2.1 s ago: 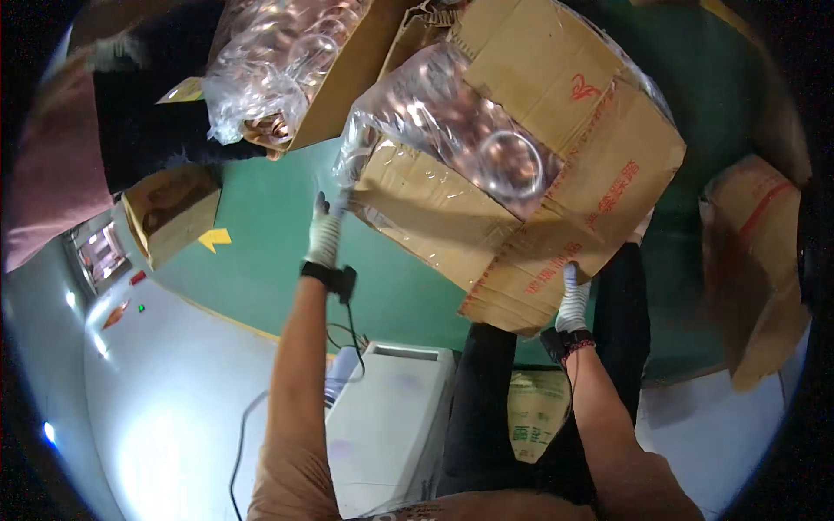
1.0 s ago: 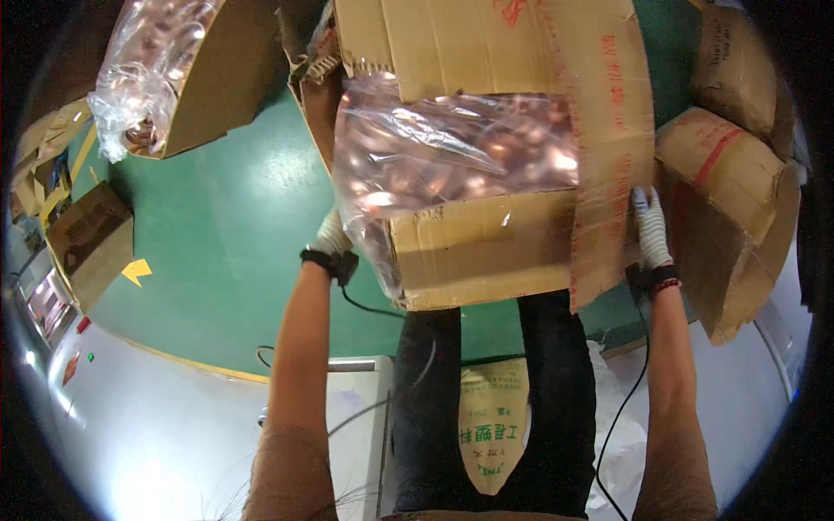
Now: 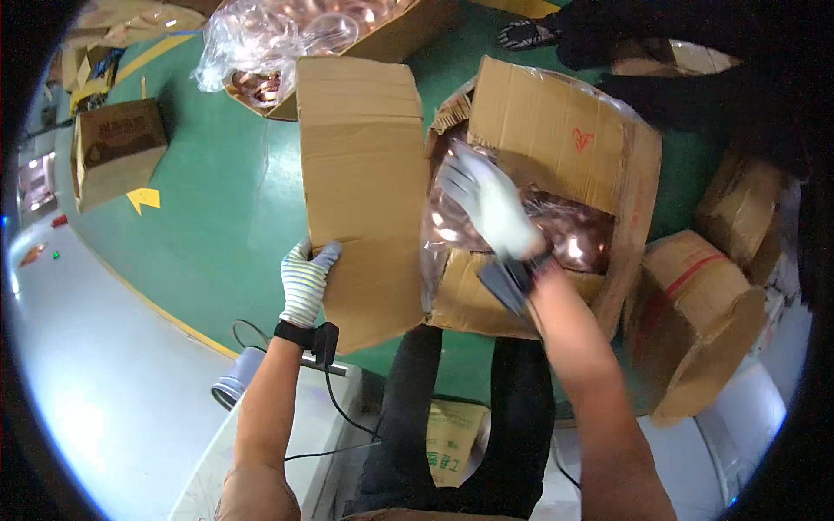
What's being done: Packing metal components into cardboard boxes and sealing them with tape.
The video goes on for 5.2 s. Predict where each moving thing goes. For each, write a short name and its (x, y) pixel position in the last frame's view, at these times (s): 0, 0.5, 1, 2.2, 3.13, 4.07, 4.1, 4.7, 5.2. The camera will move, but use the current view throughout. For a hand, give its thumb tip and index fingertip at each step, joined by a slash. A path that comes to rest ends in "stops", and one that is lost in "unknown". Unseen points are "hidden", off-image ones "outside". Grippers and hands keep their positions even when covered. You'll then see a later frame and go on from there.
cardboard box with red lettering: (528, 202) (503, 207) (551, 217) (547, 221) (543, 214) (553, 214) (553, 213) (542, 248) (546, 230)
left hand: (334, 243)/(329, 239) (367, 255)/(357, 224) (522, 280)/(529, 233) (488, 188)/(445, 142) (475, 183)/(438, 145) (491, 201)/(443, 170) (490, 206)/(442, 174) (468, 287)/(427, 258) (467, 286)/(425, 260)
right hand: (473, 155)/(457, 154) (441, 95)/(472, 80) (649, 215)/(658, 193) (607, 254)/(633, 219) (593, 248)/(624, 220) (601, 248)/(616, 231) (602, 250)/(615, 235) (575, 305)/(604, 286) (572, 303)/(600, 298)

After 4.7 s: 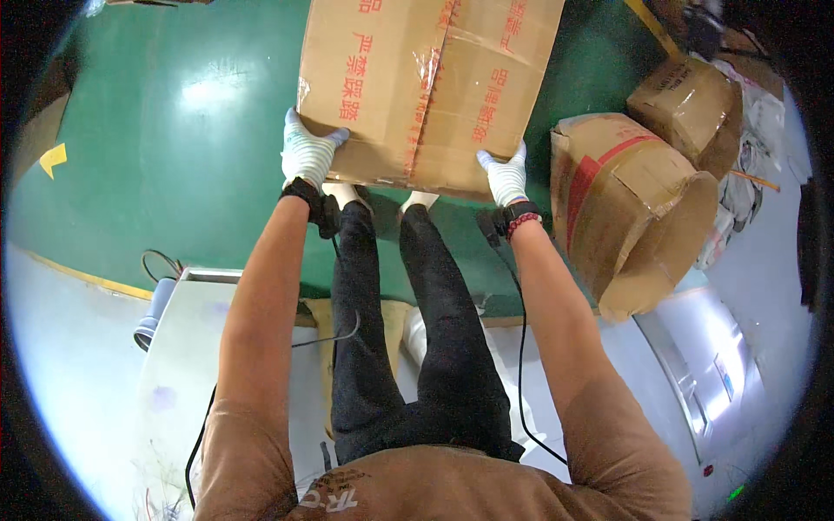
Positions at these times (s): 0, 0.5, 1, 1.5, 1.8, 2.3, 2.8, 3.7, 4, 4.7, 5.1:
cardboard box with red lettering: (427, 85) (432, 67) (434, 62) (431, 75) (431, 72) (442, 69) (433, 69) (432, 77) (418, 81) (415, 73) (416, 70)
left hand: (342, 133)/(294, 109) (340, 132)/(292, 112) (343, 140)/(295, 131) (346, 135)/(296, 125) (347, 137)/(296, 129) (348, 135)/(295, 130) (349, 136)/(299, 133) (322, 142)/(332, 147) (343, 140)/(350, 145) (344, 152)/(351, 153) (350, 145)/(361, 152)
right hand: (479, 153)/(514, 136) (475, 154)/(512, 155) (474, 152)/(497, 154) (478, 149)/(501, 152) (478, 149)/(505, 155) (489, 147)/(497, 155) (487, 155)/(495, 156) (476, 161)/(471, 164) (443, 126)/(439, 128) (449, 162)/(433, 165) (474, 161)/(459, 170)

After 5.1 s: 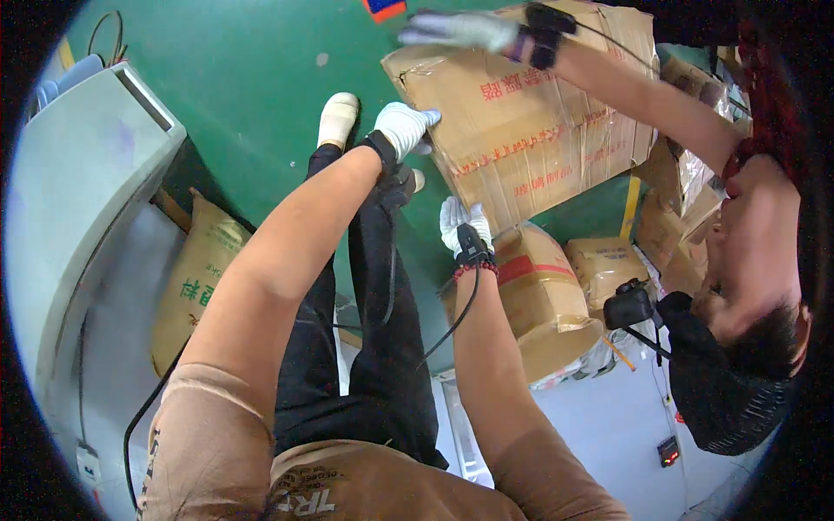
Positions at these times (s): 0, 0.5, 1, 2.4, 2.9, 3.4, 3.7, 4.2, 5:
cardboard box with red lettering: (528, 117) (523, 124) (510, 109) (545, 116) (540, 119) (537, 121) (535, 99) (536, 122) (541, 117)
left hand: (442, 109)/(435, 121) (442, 114)/(433, 124) (438, 118)/(430, 126) (430, 121)/(415, 116) (433, 114)/(404, 116) (433, 115)/(396, 117) (424, 122)/(412, 117) (448, 162)/(430, 150) (476, 193)/(439, 174)
right hand: (479, 203)/(460, 199) (481, 204)/(460, 201) (473, 208)/(450, 205) (654, 144)/(671, 144) (633, 94)/(638, 83) (645, 75)/(634, 65) (540, 65)/(539, 36) (534, 105)/(527, 93) (640, 103)/(648, 98)

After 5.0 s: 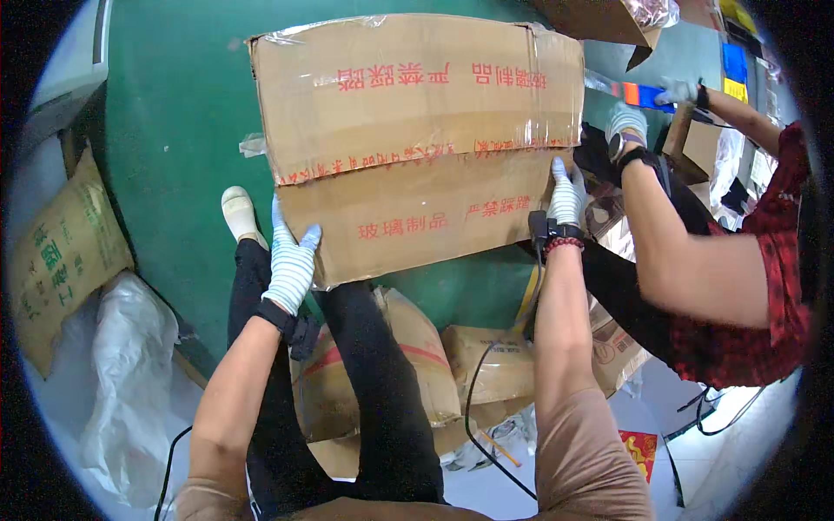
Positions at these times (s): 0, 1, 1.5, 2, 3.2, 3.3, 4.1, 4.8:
cardboard box with red lettering: (420, 150) (423, 141) (441, 146) (431, 137) (418, 139) (422, 138) (419, 143) (401, 109)
left hand: (316, 230)/(278, 196) (320, 229)/(282, 194) (330, 260)/(292, 223) (351, 256)/(346, 241) unknown
right hand: (554, 157)/(565, 158) (563, 184)/(568, 182) (563, 182)/(566, 178) (241, 222)/(245, 208) (547, 200)/(548, 197) (550, 201)/(551, 198) (547, 199)/(551, 196) (435, 325)/(435, 315)

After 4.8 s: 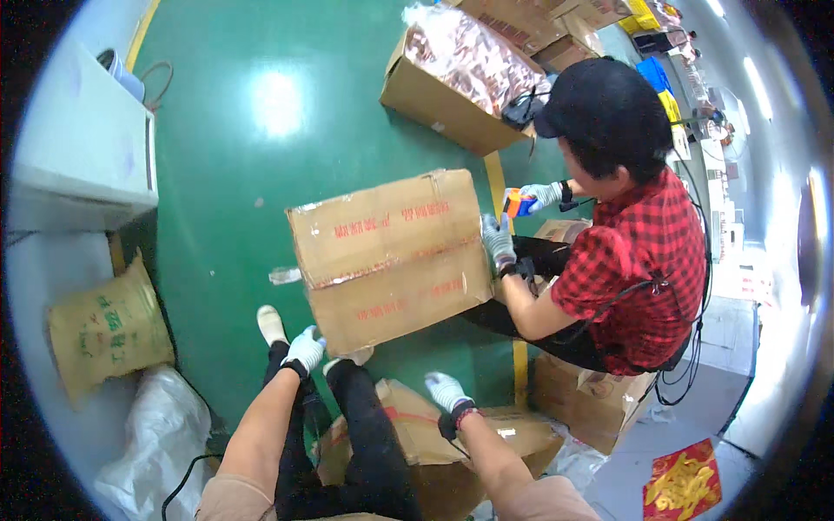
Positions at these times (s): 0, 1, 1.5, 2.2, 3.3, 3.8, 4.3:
open cardboard box of bagged copper parts: (463, 78) (463, 78) (463, 78) (463, 78) (441, 89) (453, 89) (431, 64)
left hand: (323, 341)/(312, 328) (127, 276)/(132, 270) (130, 167)/(135, 167) (320, 9)/(316, 15) (357, 80)/(355, 92) (383, 45)/(379, 62) (345, 37)/(347, 50)
right hand: (427, 379)/(427, 375) (271, 348)/(278, 350) (258, 220)/(259, 231) (398, 52)/(394, 62) (496, 169)/(500, 173) (497, 190)/(495, 187) (485, 130)/(495, 131)

